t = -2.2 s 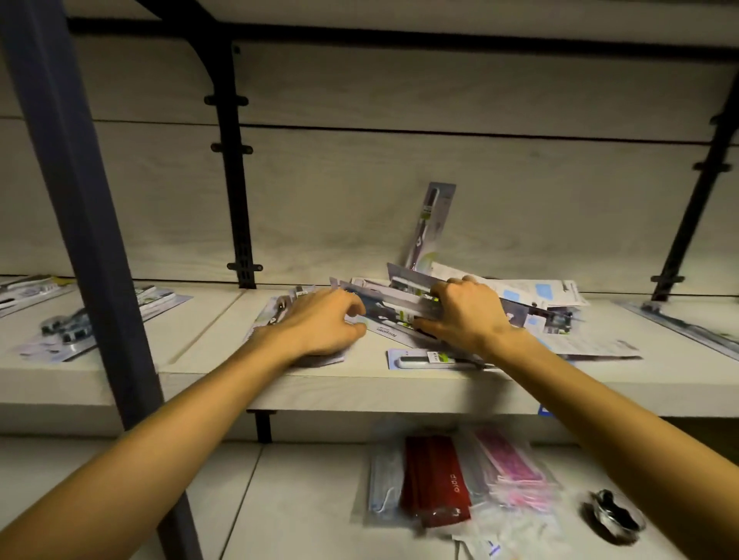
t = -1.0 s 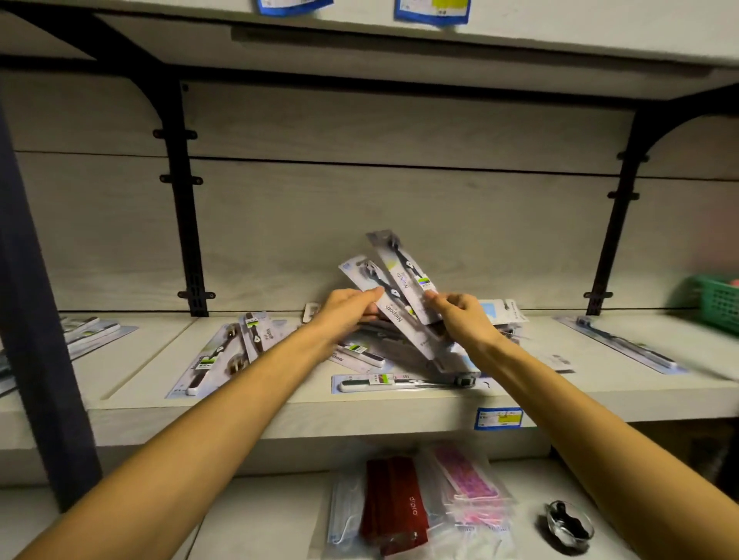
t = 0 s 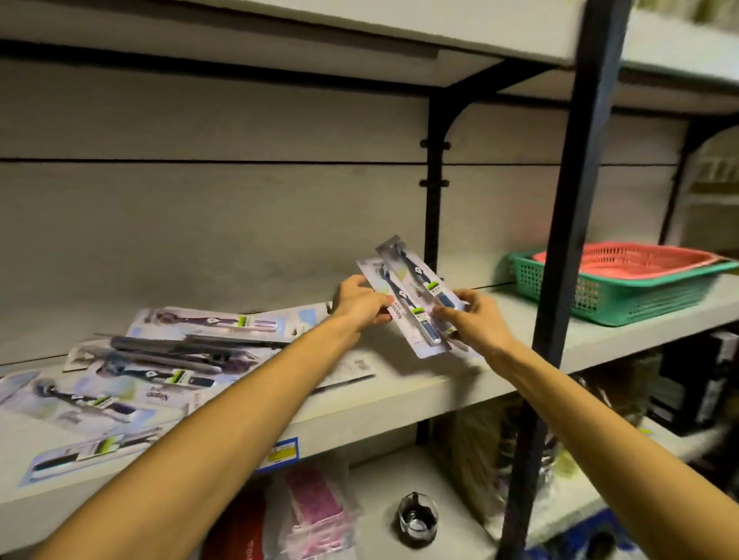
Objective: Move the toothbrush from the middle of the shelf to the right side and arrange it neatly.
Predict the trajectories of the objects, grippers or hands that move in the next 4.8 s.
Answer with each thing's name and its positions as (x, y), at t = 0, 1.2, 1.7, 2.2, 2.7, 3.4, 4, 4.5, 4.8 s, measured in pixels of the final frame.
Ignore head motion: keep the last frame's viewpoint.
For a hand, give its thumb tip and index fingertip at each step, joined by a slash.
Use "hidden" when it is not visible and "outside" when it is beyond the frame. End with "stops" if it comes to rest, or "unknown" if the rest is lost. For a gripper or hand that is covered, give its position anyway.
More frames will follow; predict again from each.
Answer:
packaged dark blue toothbrush: (404, 307) (438, 332) (438, 332) (438, 332) (438, 332) hidden hidden hidden hidden
packaged dark blue toothbrush: (420, 278) (452, 321) stops
packaged purple toothbrush: (210, 322) (242, 321) (243, 319) (219, 285) (129, 276) outside hidden hidden hidden
packaged dark green toothbrush: hidden (298, 313) (312, 302) (323, 273) (267, 250) (79, 349) outside outside outside
left hand: (389, 305)/(375, 286) (225, 330)/(217, 309) (226, 320)/(221, 314) (210, 290)/(208, 283) (132, 258)/(129, 263) outside unknown
right hand: (435, 312)/(439, 303) (324, 324)/(319, 300) (350, 297)/(348, 288) (356, 293)/(361, 274) (294, 284)/(285, 246) (108, 402)/(61, 352) outside unknown

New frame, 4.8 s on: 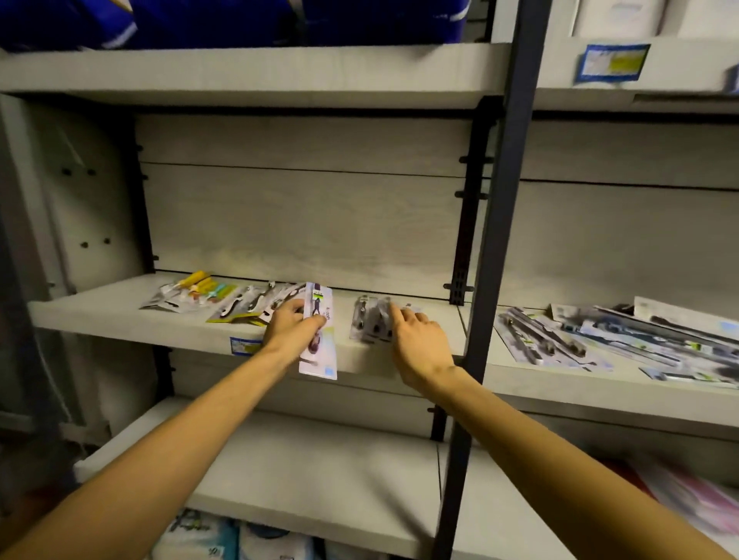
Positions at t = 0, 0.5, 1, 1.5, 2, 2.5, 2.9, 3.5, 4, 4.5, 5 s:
packaged purple toothbrush: (318, 330) (323, 344) (443, 389) (621, 370) outside outside outside outside outside stops
packaged purple toothbrush: hidden hidden hidden hidden hidden outside outside outside (732, 333) (703, 327) outside
packaged brown toothbrush: hidden hidden hidden hidden hidden hidden hidden hidden (721, 323) (708, 319) outside
left hand: (319, 323)/(313, 312) (327, 335)/(322, 313) (450, 384)/(444, 339) (617, 360)/(607, 328) outside outside outside outside (734, 331)/(700, 323) (705, 328)/(685, 313) (726, 265)/(717, 259)
right hand: (400, 343)/(392, 298) (383, 338)/(397, 304) (543, 402)/(530, 386) (703, 381)/(689, 368) outside outside outside outside outside (737, 331)/outside outside

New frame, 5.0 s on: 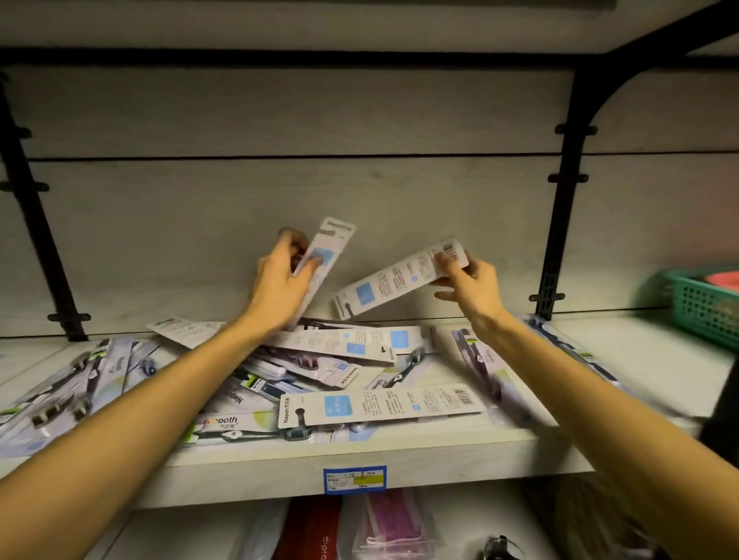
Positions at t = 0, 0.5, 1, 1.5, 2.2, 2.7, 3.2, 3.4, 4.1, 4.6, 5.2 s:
packaged purple toothbrush: (314, 272) (370, 312) (384, 292) (475, 351) (470, 379) (450, 366) stops
packaged brown toothbrush: (401, 279) (445, 332) (469, 314) (560, 316) (551, 328) (461, 314) (157, 367) (57, 401) (66, 386) (72, 377) hidden
packaged dark green toothbrush: (191, 333) (191, 333) (191, 333) (191, 333) (191, 333) (191, 333) hidden hidden hidden (159, 336) (208, 305)
packaged brown toothbrush: (381, 404) (381, 404) (381, 404) (381, 404) (381, 404) (381, 404) (381, 404) (381, 404) (360, 408) (346, 410) (362, 308)
left hand: (317, 256)/(307, 249) (380, 262)/(378, 262) (375, 241)/(395, 252) (465, 308)/(469, 306) (479, 357)/(470, 332) (375, 318)/(359, 306) (47, 384)/(58, 376) outside (86, 381)/(109, 358) (180, 358)/(203, 350) (174, 300)/(177, 302)
right hand: (441, 257)/(436, 262) (468, 349)/(453, 340) (510, 354)/(501, 351) (596, 339)/(585, 328) (580, 348)/(572, 335) (496, 339)/(486, 334) (150, 405)/(116, 397) (33, 433)/(7, 426) (192, 445)/(213, 391) (330, 439)/(330, 409) (355, 320)/(350, 307)

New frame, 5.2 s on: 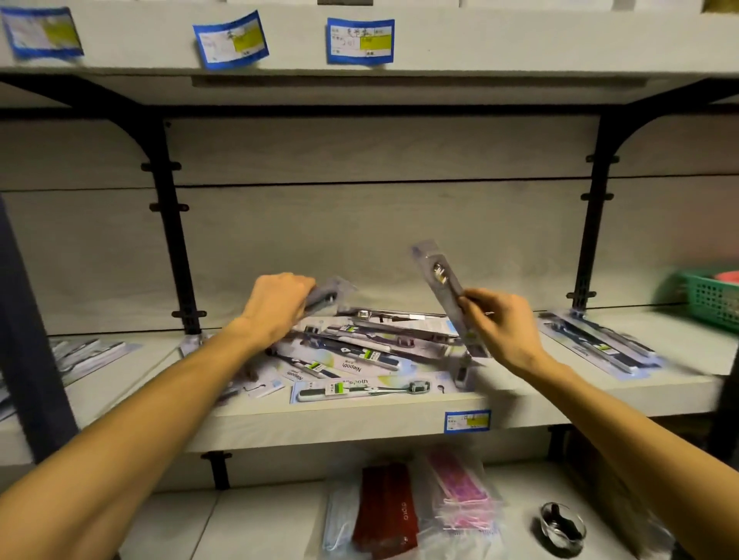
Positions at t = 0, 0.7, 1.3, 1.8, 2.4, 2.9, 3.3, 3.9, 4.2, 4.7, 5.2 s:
packaged dark green toothbrush: (323, 298) (330, 263) (304, 279) (38, 290) outside outside (7, 383) outside outside stops
packaged brown toothbrush: (450, 298) (436, 269) (373, 275) (192, 293) outside outside (25, 342) outside outside (225, 363) (213, 354)
left hand: (305, 293)/(305, 294) (295, 233)/(304, 234) (270, 257)/(278, 255) outside outside outside outside outside outside (162, 406)/(181, 365) (187, 363)/(187, 350)
right hand: (462, 301)/(453, 293) (448, 262)/(439, 262) (385, 265)/(375, 267) (212, 282)/(198, 281) outside outside (36, 314)/(31, 332) outside (10, 388)/outside (250, 348)/(241, 346) (253, 333)/(255, 332)

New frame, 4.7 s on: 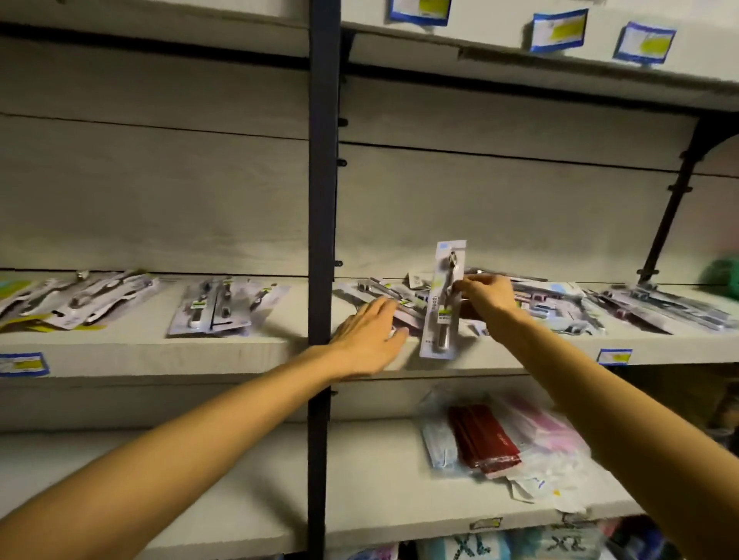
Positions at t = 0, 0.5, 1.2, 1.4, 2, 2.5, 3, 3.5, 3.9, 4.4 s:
packaged brown toothbrush: (445, 299) (395, 296) (395, 296) (395, 296) (395, 296) (395, 296) hidden hidden hidden hidden
packaged dark green toothbrush: hidden hidden hidden hidden (486, 291) (475, 266) (486, 236) (501, 218) (481, 232) (167, 302)
packaged brown toothbrush: hidden (505, 275) (505, 275) (505, 275) (504, 274) (512, 249) (529, 214) (533, 208) (497, 203) (258, 258)
left hand: (406, 329)/(397, 300) (400, 299)/(368, 291) (494, 292)/(480, 275) (501, 277)/(468, 275) (475, 288)/(445, 266) (465, 266)/(433, 248) (469, 234)/(460, 221) (475, 224)/(475, 219) (435, 243)/(431, 228) (164, 284)/(168, 287)
right hand: (458, 289)/(452, 287) (429, 280)/(422, 280) (571, 280)/(563, 269) (555, 276)/(546, 264) (518, 279)/(516, 280) (527, 256)/(518, 256) (540, 229)/(532, 234) (539, 226)/(537, 227) (498, 245)/(488, 246) (279, 282)/(270, 284)

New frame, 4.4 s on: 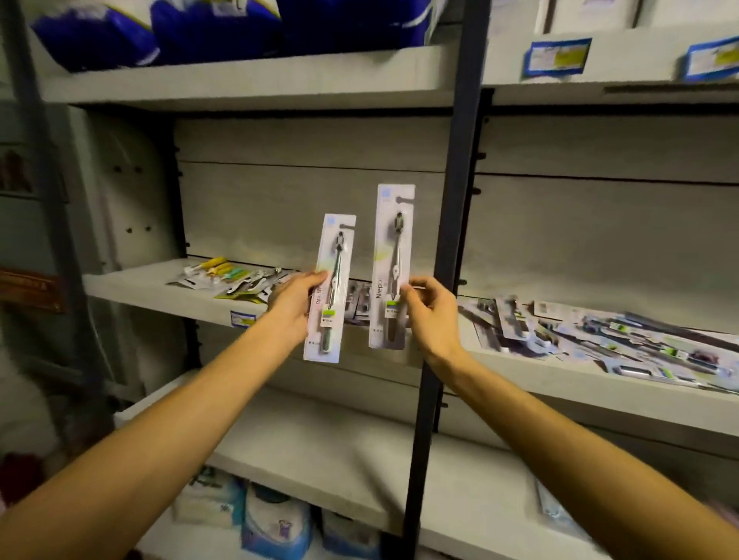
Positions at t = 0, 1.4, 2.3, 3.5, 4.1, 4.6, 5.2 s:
packaged dark green toothbrush: (331, 288) (326, 298) (342, 304) hidden hidden hidden hidden
packaged brown toothbrush: (393, 266) (370, 274) (616, 319) (511, 321) stops
packaged dark blue toothbrush: hidden hidden hidden (644, 344) (640, 328) (644, 308) (630, 313)
packaged dark blue toothbrush: (583, 350) (583, 350) (583, 350) (583, 350) (581, 348) (588, 346) (588, 333)
left hand: (330, 276)/(332, 279) (341, 302)/(350, 298) (543, 329)/(533, 307) (555, 332)/(547, 325) (566, 342)/(554, 327) (566, 334)/(562, 325) (558, 315)/(551, 308)
right hand: (405, 285)/(398, 286) (387, 291)/(387, 291) (633, 324)/(621, 322) (631, 354)/(652, 353) (635, 327)/(653, 335) (640, 307)/(645, 316) (633, 309)/(633, 315)

